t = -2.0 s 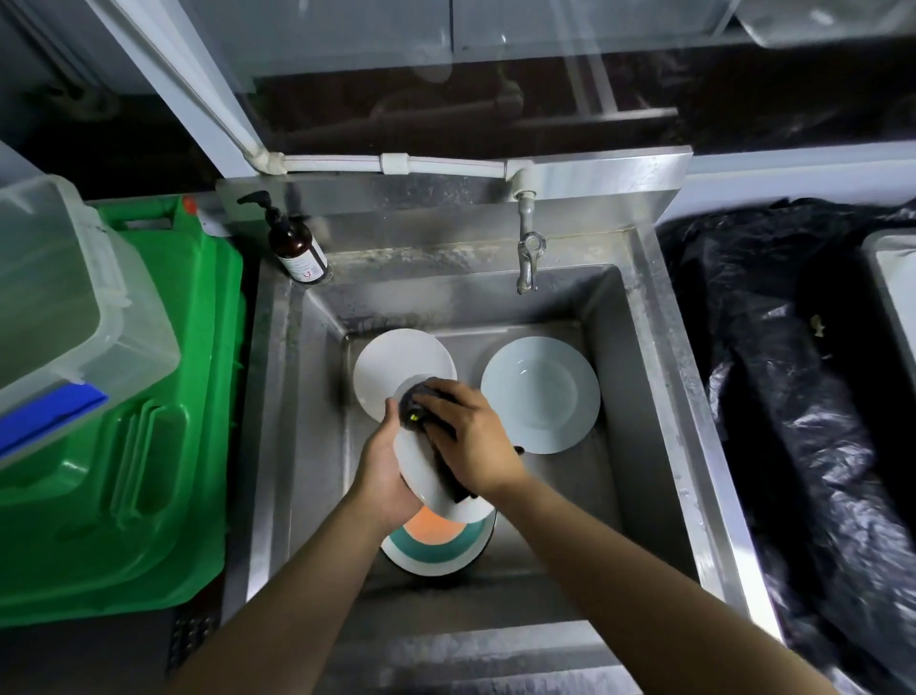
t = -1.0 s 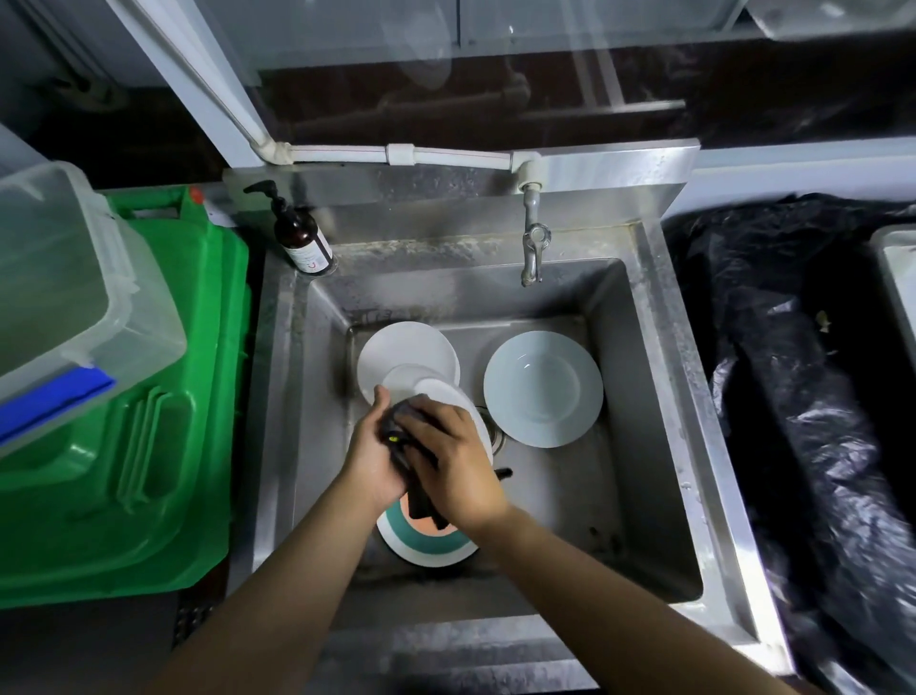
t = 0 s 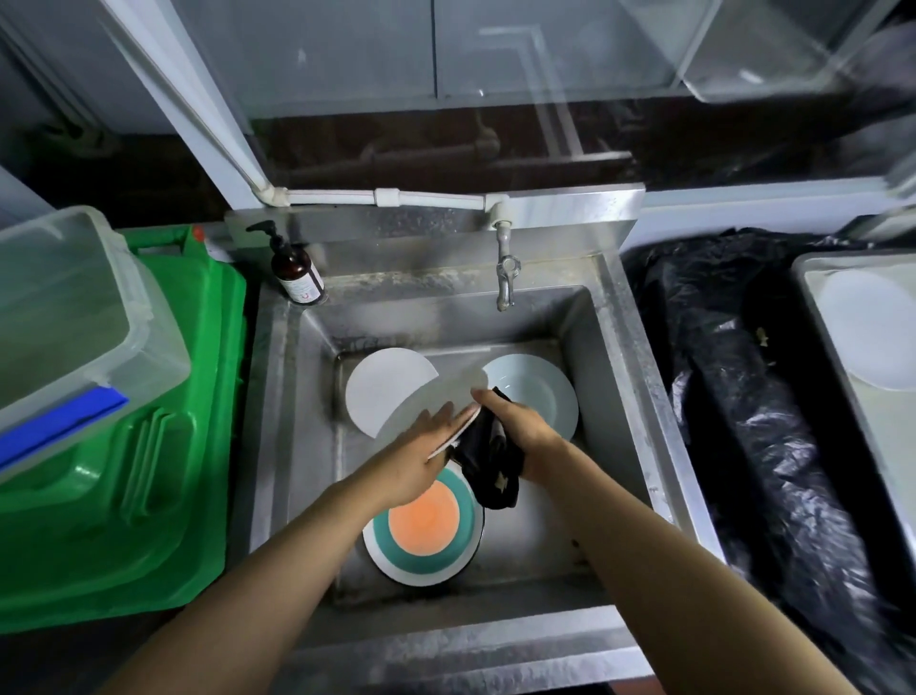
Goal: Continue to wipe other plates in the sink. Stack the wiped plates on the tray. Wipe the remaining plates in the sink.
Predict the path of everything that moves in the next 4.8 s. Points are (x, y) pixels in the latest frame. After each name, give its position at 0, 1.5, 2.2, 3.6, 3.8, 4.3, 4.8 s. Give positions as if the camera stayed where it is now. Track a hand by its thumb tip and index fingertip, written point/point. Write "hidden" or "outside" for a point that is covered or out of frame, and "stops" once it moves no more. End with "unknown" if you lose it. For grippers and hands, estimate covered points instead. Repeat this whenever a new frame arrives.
dark grey and yellow cloth: (490, 451) outside outside (507, 464) (475, 473) (462, 447) (466, 428)
white plate: (434, 413) outside (889, 333) (858, 322) stops
left hand: (450, 448)/(477, 400) (759, 345)/(755, 347) (733, 364)/(728, 366) (401, 433)/(396, 434) (378, 437)/(374, 439) (371, 419)/(354, 425) (372, 414)/(361, 406)
right hand: (472, 394)/(466, 416) outside outside (498, 425)/(503, 431) (461, 439)/(474, 444) (455, 413)/(460, 423) (473, 410)/(466, 401)

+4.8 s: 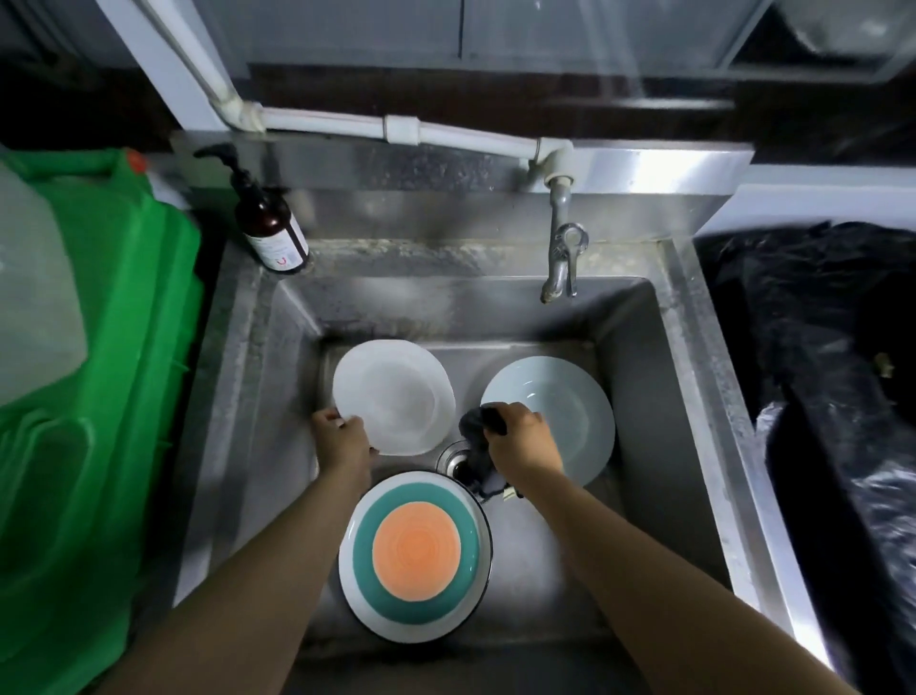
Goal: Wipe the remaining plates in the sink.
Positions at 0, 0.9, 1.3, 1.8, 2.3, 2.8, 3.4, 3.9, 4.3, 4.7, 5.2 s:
dark grey and yellow cloth: (481, 451) (470, 479) (473, 457) (472, 443) (472, 461) (469, 488) (465, 527) (475, 558) (508, 526) (440, 464) (446, 479)
white plate: (392, 397) (491, 480) (504, 493) (514, 503) (499, 472) (498, 456) (489, 460) (476, 458) (465, 453) (479, 474) (487, 517)
left hand: (360, 421)/(347, 410) (415, 425)/(449, 420) (430, 433)/(453, 431) (436, 437)/(458, 432) (442, 408)/(450, 396) (435, 398)/(449, 383) (422, 401)/(436, 390) (403, 398)/(421, 387) (388, 396)/(410, 381) (402, 422)/(435, 423) (405, 446)/(428, 436)
right hand: (493, 429)/(484, 415) (474, 508)/(475, 453) (464, 496)/(468, 459) (472, 460)/(470, 435) (461, 491)/(458, 462) (464, 513)/(460, 476) (467, 560)/(458, 516) (473, 572)/(466, 536) (511, 545)/(502, 516) (437, 468)/(427, 442) (445, 466)/(434, 451)

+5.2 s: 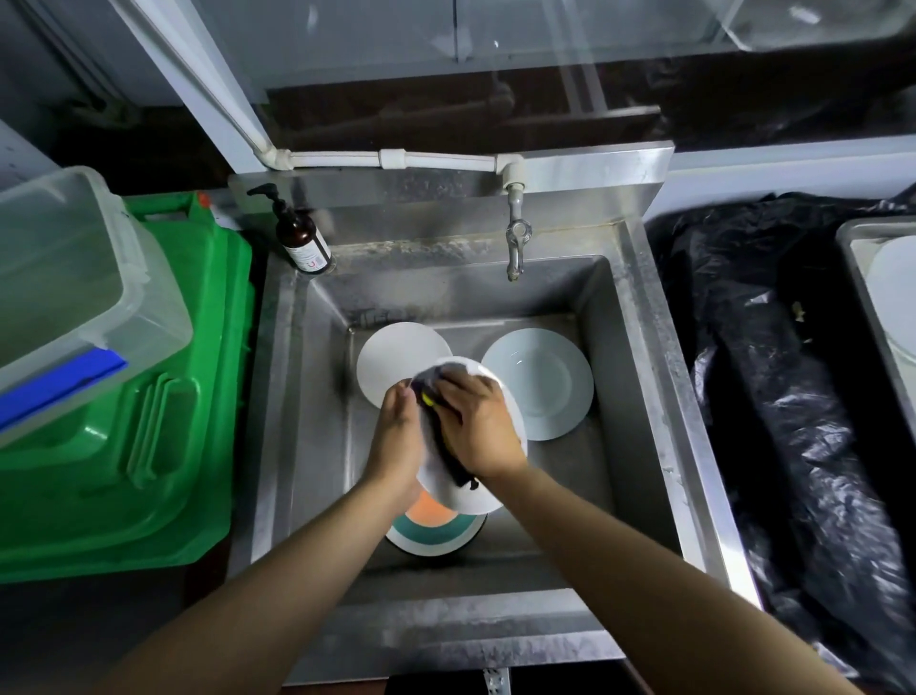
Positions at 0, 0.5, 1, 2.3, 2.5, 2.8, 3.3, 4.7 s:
dark grey and yellow cloth: (437, 408) (445, 445) (455, 457) (496, 433) (504, 444) (529, 435) (485, 439) (494, 430)
white plate: (467, 434) (444, 415) (438, 405) (424, 387) (439, 391) (469, 396) (448, 404) (447, 434)
left hand: (406, 386)/(422, 380) (390, 368)/(399, 365) (384, 365)/(396, 367) (357, 380)/(378, 373) (382, 384)/(403, 385) (400, 381)/(404, 386) (398, 356)/(439, 371) (406, 382)/(444, 394)
right hand: (434, 399)/(427, 390) (442, 439)/(437, 427) (452, 459)/(447, 447) (514, 400)/(508, 399) (500, 391)/(493, 400) (518, 406)/(526, 403) (471, 437)/(472, 413) (489, 389)/(484, 383)

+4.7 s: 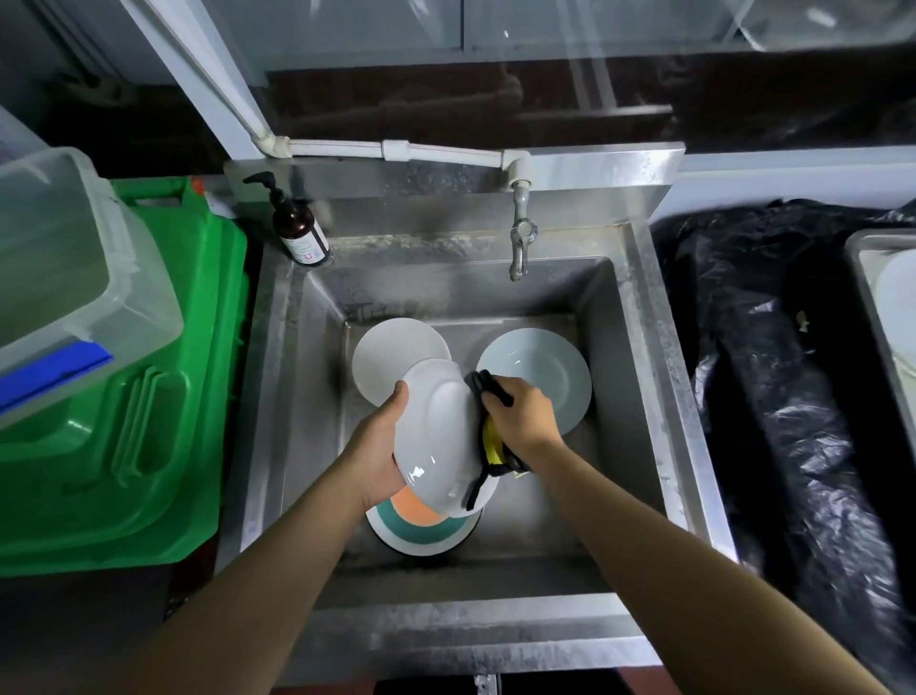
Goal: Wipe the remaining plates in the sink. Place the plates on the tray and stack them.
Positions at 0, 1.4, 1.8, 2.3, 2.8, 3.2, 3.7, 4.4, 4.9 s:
dark grey and yellow cloth: (492, 434) (427, 452) (475, 436) (488, 455) (555, 477) (773, 480) outside outside outside
white plate: (444, 437) (415, 407) (403, 404) (457, 419) (503, 402) (709, 364) outside outside (912, 310)
left hand: (404, 383)/(442, 396) (364, 364)/(417, 383) (336, 385)/(376, 376) (454, 451)/(475, 411) (478, 457)/(500, 414) (570, 397)/(575, 371) (774, 372)/(767, 368) (756, 356)/(752, 353) (712, 355)/(705, 371)
right hand: (488, 392)/(483, 386) (432, 455)/(426, 434) (478, 418)/(468, 399) (488, 395)/(487, 415) (545, 429)/(562, 436) (799, 426)/(802, 437) outside outside outside

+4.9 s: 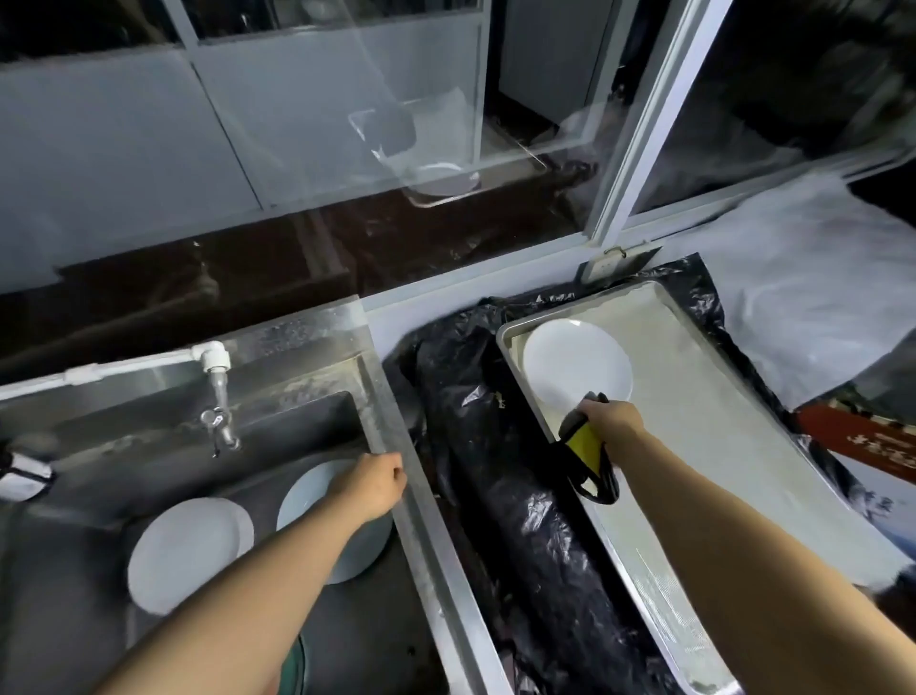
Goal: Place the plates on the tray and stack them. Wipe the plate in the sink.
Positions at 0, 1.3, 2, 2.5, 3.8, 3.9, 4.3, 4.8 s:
dark grey and yellow cloth: (585, 449) (265, 607) (232, 589) (153, 618) (185, 576) (128, 616) (213, 572) (213, 578)
white plate: (186, 553) (193, 551) (180, 588) (202, 599) (187, 621) (187, 610) (174, 625) (168, 620)
left hand: (398, 469)/(394, 487) (164, 598)/(164, 596) (117, 582)/(128, 570) (119, 590)/(153, 576) (107, 605)/(130, 588) (105, 599)/(129, 581) (95, 610)/(109, 601) (84, 603)/(109, 598)
right hand: (576, 416)/(577, 419) (266, 574)/(272, 577) (228, 554)/(229, 561) (140, 646)/(148, 616) (184, 579)/(185, 557) (117, 640)/(113, 617) (215, 576)/(221, 556) (218, 577)/(219, 555)

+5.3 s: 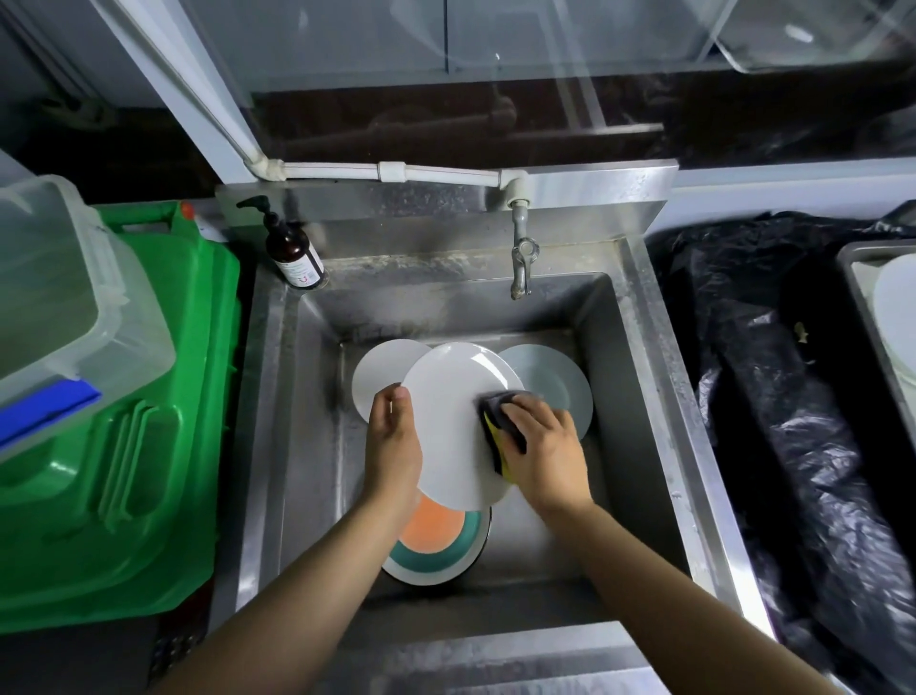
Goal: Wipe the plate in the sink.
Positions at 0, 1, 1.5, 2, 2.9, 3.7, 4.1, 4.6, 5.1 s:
dark grey and yellow cloth: (499, 427) (501, 454) (441, 444) (463, 426) (472, 476) (555, 474) (491, 463) (455, 469) (456, 407)
white plate: (461, 426) (456, 419) (484, 450) (471, 455) (442, 421) (473, 429) (459, 428) (455, 417) (454, 449)
left hand: (398, 387)/(413, 388) (392, 387)/(405, 377) (419, 409)/(437, 411) (404, 415)/(421, 412) (382, 381)/(394, 382) (403, 386)/(401, 394) (411, 372)/(461, 394) (410, 380)/(471, 413) (404, 402)/(446, 407)
right hand: (502, 429)/(505, 408) (500, 459)/(497, 439) (436, 419)/(433, 397) (461, 405)/(454, 388) (474, 467)/(474, 447) (527, 436)/(523, 418) (491, 478)/(490, 441) (444, 491)/(448, 440) (444, 378)/(444, 359)

